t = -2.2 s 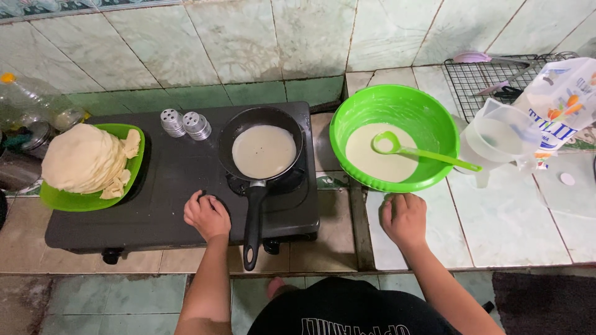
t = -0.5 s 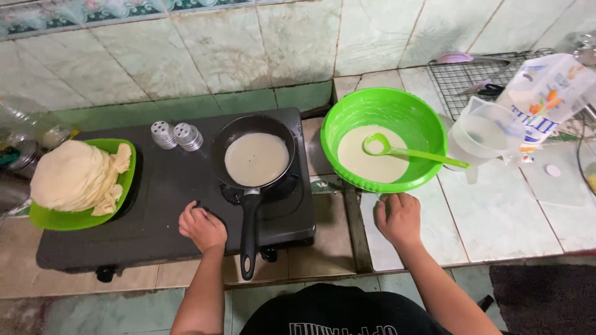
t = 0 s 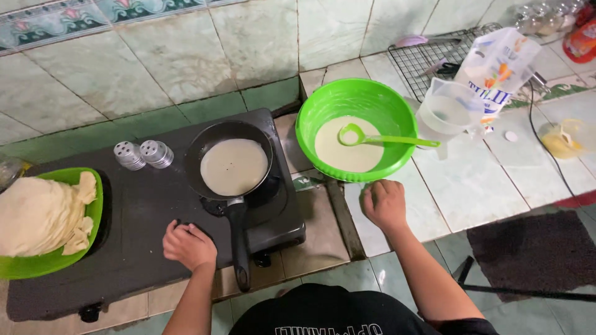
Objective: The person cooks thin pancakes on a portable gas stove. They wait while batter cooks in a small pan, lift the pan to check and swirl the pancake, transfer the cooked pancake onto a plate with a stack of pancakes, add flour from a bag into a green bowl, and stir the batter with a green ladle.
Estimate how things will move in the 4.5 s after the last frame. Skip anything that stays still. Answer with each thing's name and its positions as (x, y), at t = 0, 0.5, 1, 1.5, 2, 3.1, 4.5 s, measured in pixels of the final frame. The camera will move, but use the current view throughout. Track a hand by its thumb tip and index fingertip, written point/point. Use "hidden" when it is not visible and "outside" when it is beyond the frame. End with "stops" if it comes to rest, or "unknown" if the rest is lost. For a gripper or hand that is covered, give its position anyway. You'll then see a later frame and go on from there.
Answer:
white Tulip flour bag: (495, 78) (495, 78) (495, 78) (495, 78) (492, 78) hidden (297, 153)
left hand: (193, 226)/(189, 229) (190, 226)/(185, 230) (143, 234)/(137, 239) (236, 193)/(222, 190) (272, 199)/(263, 195) (344, 175)/(332, 148) (308, 178)/(272, 164)
right hand: (367, 191)/(371, 190) (367, 192)/(371, 189) (390, 188)/(391, 185) (518, 70)/(552, 41) (515, 62)/(520, 61) unknown

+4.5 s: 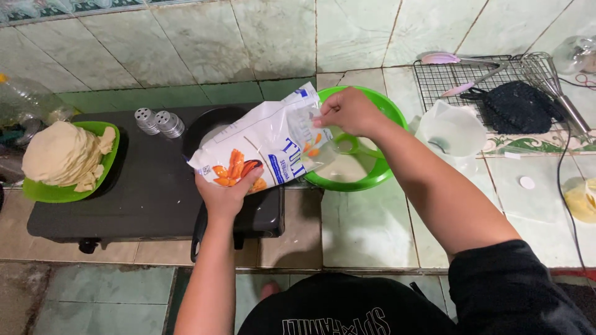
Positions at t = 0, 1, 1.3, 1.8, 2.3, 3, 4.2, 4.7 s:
white Tulip flour bag: (263, 144) (274, 138) (279, 139) (282, 139) (272, 134) (266, 137) (372, 145) (503, 155)
left hand: (259, 170)/(229, 149) (271, 165)/(229, 141) (273, 165)/(230, 139) (276, 162)/(236, 136) (266, 162)/(230, 140) (243, 171)/(245, 150) (327, 172)/(361, 152) (375, 231)/(386, 221)
right hand: (316, 126)/(327, 124) (325, 128)/(334, 124) (324, 131)/(337, 125) (325, 136)/(336, 126) (325, 126)/(334, 120) (282, 82)/(288, 96) (392, 133)/(401, 105) outside

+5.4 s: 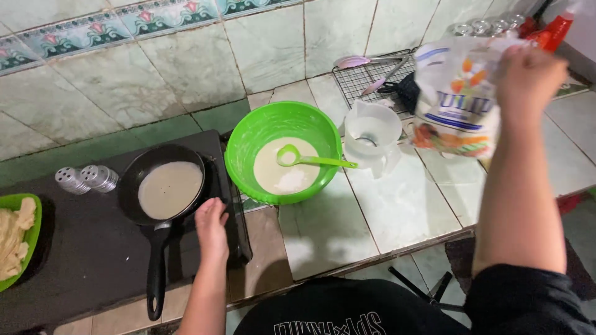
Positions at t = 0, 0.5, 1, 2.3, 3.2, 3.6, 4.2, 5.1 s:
white Tulip flour bag: (461, 98) (425, 112) (423, 107) (410, 111) stops
large green mixing bowl: (283, 153) (283, 153) (274, 149) (244, 162) (236, 171) (234, 173) (238, 172) (239, 167)
green plastic ladle: (314, 160) (314, 160) (314, 160) (315, 190) (322, 196) (322, 194) (307, 196) (320, 183)
left hand: (215, 203)/(216, 201) (238, 194)/(236, 190) (261, 187)/(252, 184) (256, 219)/(247, 212) stops
right hand: (516, 60)/(512, 73) (452, 94)/(451, 112) (439, 110)/(446, 106) (341, 201)/(334, 200) (348, 199)/(340, 198) (350, 198)/(343, 198) (336, 200)/(331, 201) (342, 184)/(336, 184)

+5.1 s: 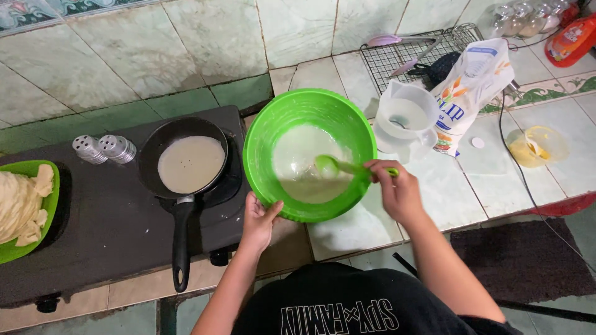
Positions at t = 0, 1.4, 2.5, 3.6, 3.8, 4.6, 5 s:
green plastic ladle: (353, 168) (342, 175) (327, 177) (324, 162) (349, 156) (343, 186) (350, 174)
right hand: (379, 171)/(371, 170) (365, 163)/(360, 166) (353, 168)/(349, 170) (350, 150)/(347, 151) (367, 146)/(364, 148) (356, 216)/(357, 210) (378, 175)/(374, 174)

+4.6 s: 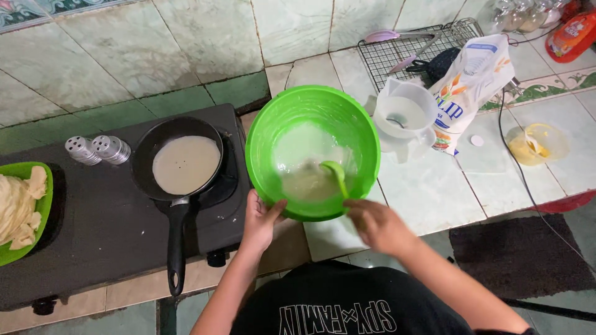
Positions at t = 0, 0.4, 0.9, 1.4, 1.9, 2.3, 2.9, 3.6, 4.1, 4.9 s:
green plastic ladle: (342, 186) (349, 175) (341, 175) (350, 176) (357, 166) (352, 164) (339, 176) (349, 150) (340, 195) (335, 200)
right hand: (355, 217)/(356, 211) (377, 176)/(373, 175) (367, 175)/(362, 174) (378, 170)/(372, 171) (383, 160)/(378, 161) (379, 165)/(374, 162) (367, 170)/(360, 168) (377, 171)/(371, 164) (349, 232)/(346, 221) (343, 244)/(333, 232)

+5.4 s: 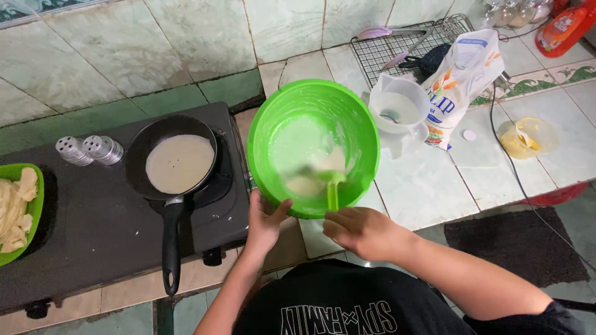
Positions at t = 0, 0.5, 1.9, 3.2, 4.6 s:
green plastic ladle: (332, 195) (343, 175) (344, 173) (329, 165) (344, 162)
left hand: (289, 201)/(275, 186) (281, 201)/(268, 188) (277, 203)/(264, 187) stops
right hand: (344, 233)/(331, 221) (374, 166)/(367, 171) (370, 161)/(363, 167) (361, 157)/(354, 163) (373, 156)/(365, 159)

